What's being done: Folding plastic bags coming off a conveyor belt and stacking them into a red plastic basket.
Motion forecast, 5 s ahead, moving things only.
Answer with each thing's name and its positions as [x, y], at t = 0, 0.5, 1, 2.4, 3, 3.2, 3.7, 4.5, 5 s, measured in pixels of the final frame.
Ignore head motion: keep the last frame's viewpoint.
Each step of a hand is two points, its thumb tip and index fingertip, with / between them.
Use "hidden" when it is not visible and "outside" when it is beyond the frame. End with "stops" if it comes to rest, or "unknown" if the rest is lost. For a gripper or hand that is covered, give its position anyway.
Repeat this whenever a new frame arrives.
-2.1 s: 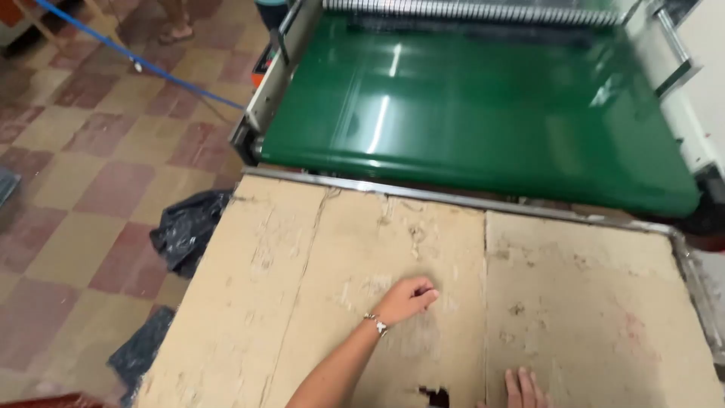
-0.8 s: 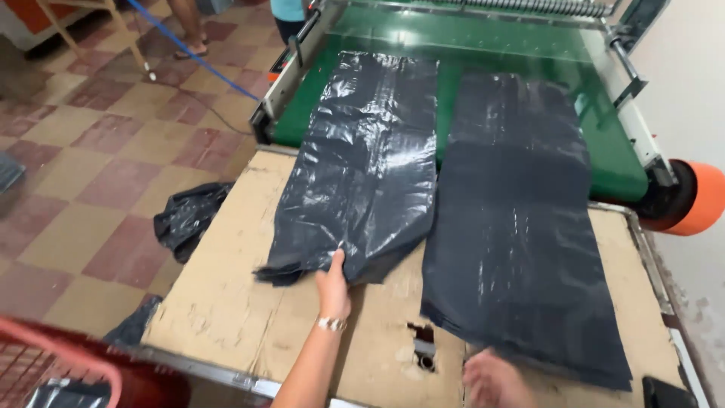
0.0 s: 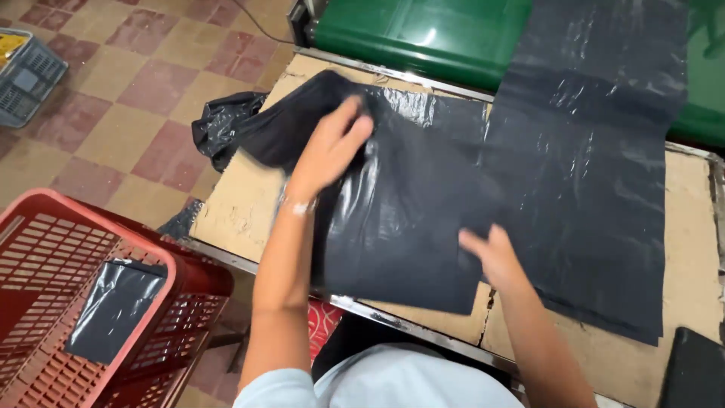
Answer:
black plastic bag bundle: [385, 198] [390, 185] [390, 179] [380, 228] [378, 241] [360, 255] [357, 226] [332, 209] [332, 209]
black plastic bag bundle: [589, 159] [589, 159] [589, 159] [589, 159] [589, 159] [589, 159] [589, 159] [612, 181] [621, 183]
left hand: [364, 125]/[363, 124] [297, 242]/[284, 245] [416, 206]/[407, 174] [387, 210]/[379, 176] [323, 283]/[312, 285] [354, 267]/[353, 273] [316, 202]/[302, 202] [548, 294]/[546, 240] [518, 309]/[524, 248]
right hand: [457, 239]/[468, 224] [468, 269]/[490, 244] [462, 130]/[480, 104] [368, 210]/[385, 179] [334, 302]/[339, 263] [355, 323]/[348, 306] [475, 269]/[467, 259] [650, 273]/[681, 290] [628, 259]/[656, 251]

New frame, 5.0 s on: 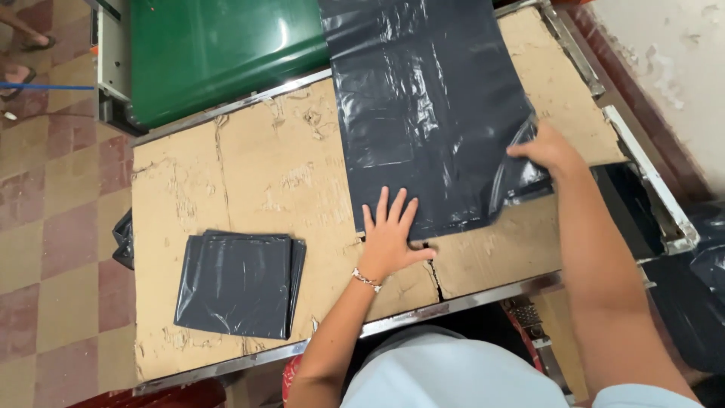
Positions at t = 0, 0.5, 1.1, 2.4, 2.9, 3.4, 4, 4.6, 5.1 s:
black plastic bag bundle: [428, 108] [441, 160] [422, 163] [413, 126] [435, 180] [437, 180] [428, 183] [436, 212] [456, 197]
left hand: [439, 257]/[415, 199] [355, 292]/[363, 283] [297, 108]/[289, 129] [398, 138]/[391, 132] [324, 156]/[330, 159] [404, 169]/[378, 145] [407, 257]/[403, 262] [395, 196]/[402, 220] [405, 178]/[384, 170]
right hand: [499, 152]/[521, 127] [577, 215]/[567, 169] [542, 107]/[540, 94] [451, 47]/[458, 34] [528, 158]/[511, 164] [419, 158]/[422, 129] [414, 260]/[404, 231] [471, 278]/[470, 281] [500, 226]/[483, 231]

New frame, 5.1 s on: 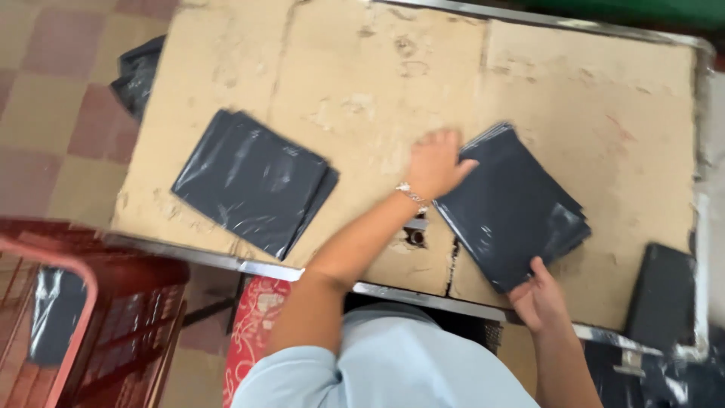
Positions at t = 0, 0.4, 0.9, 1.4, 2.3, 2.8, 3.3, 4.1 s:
black plastic bag bundle: [512, 207] [517, 223] [246, 176] [271, 178] outside [52, 336] [111, 307] [86, 315]
left hand: [474, 164]/[456, 145] [439, 221]/[429, 211] [189, 147]/[170, 147] [239, 154]/[230, 143] unknown
right hand: [535, 255]/[514, 251] [526, 234]/[543, 212] [280, 188]/[288, 164] [286, 189]/[303, 147] outside [63, 338]/[51, 336] [59, 395]/[61, 359] [33, 393]/[44, 364]

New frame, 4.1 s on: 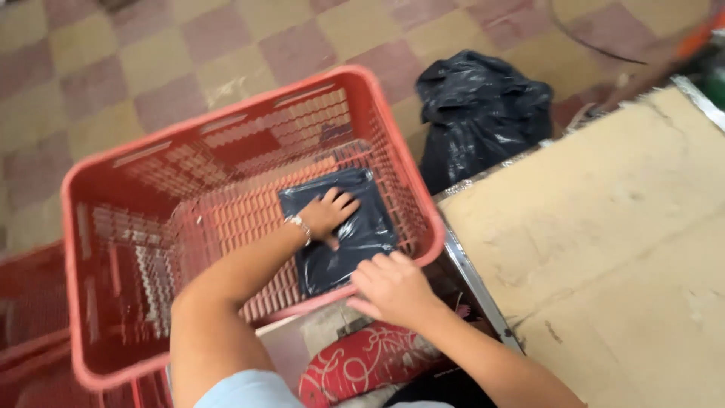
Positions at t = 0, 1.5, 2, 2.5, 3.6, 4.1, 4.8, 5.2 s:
left hand: [335, 252]/[357, 205] outside outside outside outside outside/[527, 402] outside [633, 311]/[601, 282]
right hand: [345, 301]/[365, 287] outside unknown

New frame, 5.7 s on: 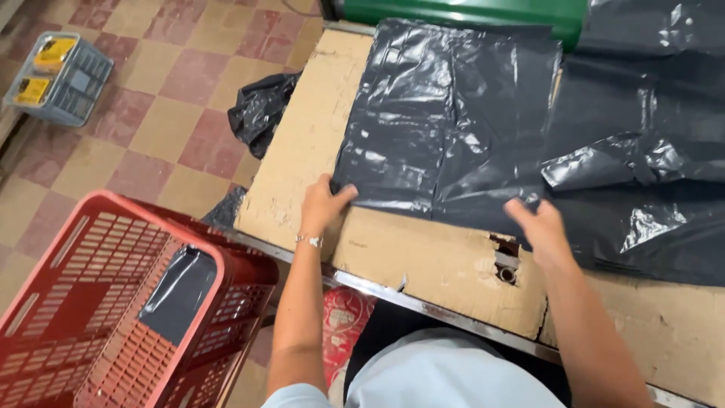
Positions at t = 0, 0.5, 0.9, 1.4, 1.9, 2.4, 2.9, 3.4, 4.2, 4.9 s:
black plastic bag bundle: [451, 125] [449, 127] [446, 140] [437, 154] [440, 155] [441, 163] [428, 201] [436, 199] [440, 178] [447, 207]
left hand: [358, 190]/[338, 183] [345, 192]/[341, 187] [333, 202]/[330, 191] [428, 180]/[420, 143] [443, 144]/[433, 114] [396, 107]/[420, 122] [354, 137]/[355, 134] [430, 141]/[434, 132] [379, 239]/[378, 226] [397, 189]/[384, 180]
right hand: [507, 202]/[517, 202] [511, 212]/[533, 199] [528, 231]/[550, 205] [453, 209]/[456, 174] [510, 87]/[541, 61] [500, 99]/[510, 84] [504, 258]/[497, 251] [499, 149]/[498, 139] [427, 230]/[436, 188] [482, 232]/[464, 236]

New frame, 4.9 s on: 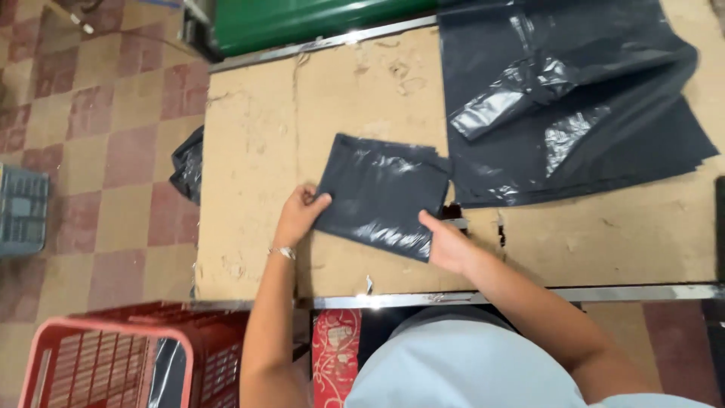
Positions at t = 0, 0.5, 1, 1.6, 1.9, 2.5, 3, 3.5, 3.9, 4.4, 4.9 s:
black plastic bag bundle: [382, 196] [317, 213] stops
black plastic bag bundle: [561, 96] [561, 96] [560, 74] [560, 88] [548, 87] [556, 77] [540, 236] [541, 108] [520, 124] [527, 127] [519, 135]
left hand: [328, 199]/[314, 195] [451, 121]/[435, 99] [565, 97]/[564, 90] [563, 170]/[573, 164] [554, 192]/[557, 189] [490, 196]/[503, 168] outside [382, 36]/[382, 40] [437, 176]/[431, 165] [423, 200]/[416, 186] [549, 174]/[535, 136]
right hand: [417, 209]/[406, 217] [712, 70]/outside [697, 61]/[713, 27] [719, 98]/[667, 128] [684, 95]/[666, 131] [678, 83]/[679, 48] outside [699, 56]/[710, 37] [636, 56]/[631, 51] [639, 212]/[658, 193] [609, 86]/[653, 74]

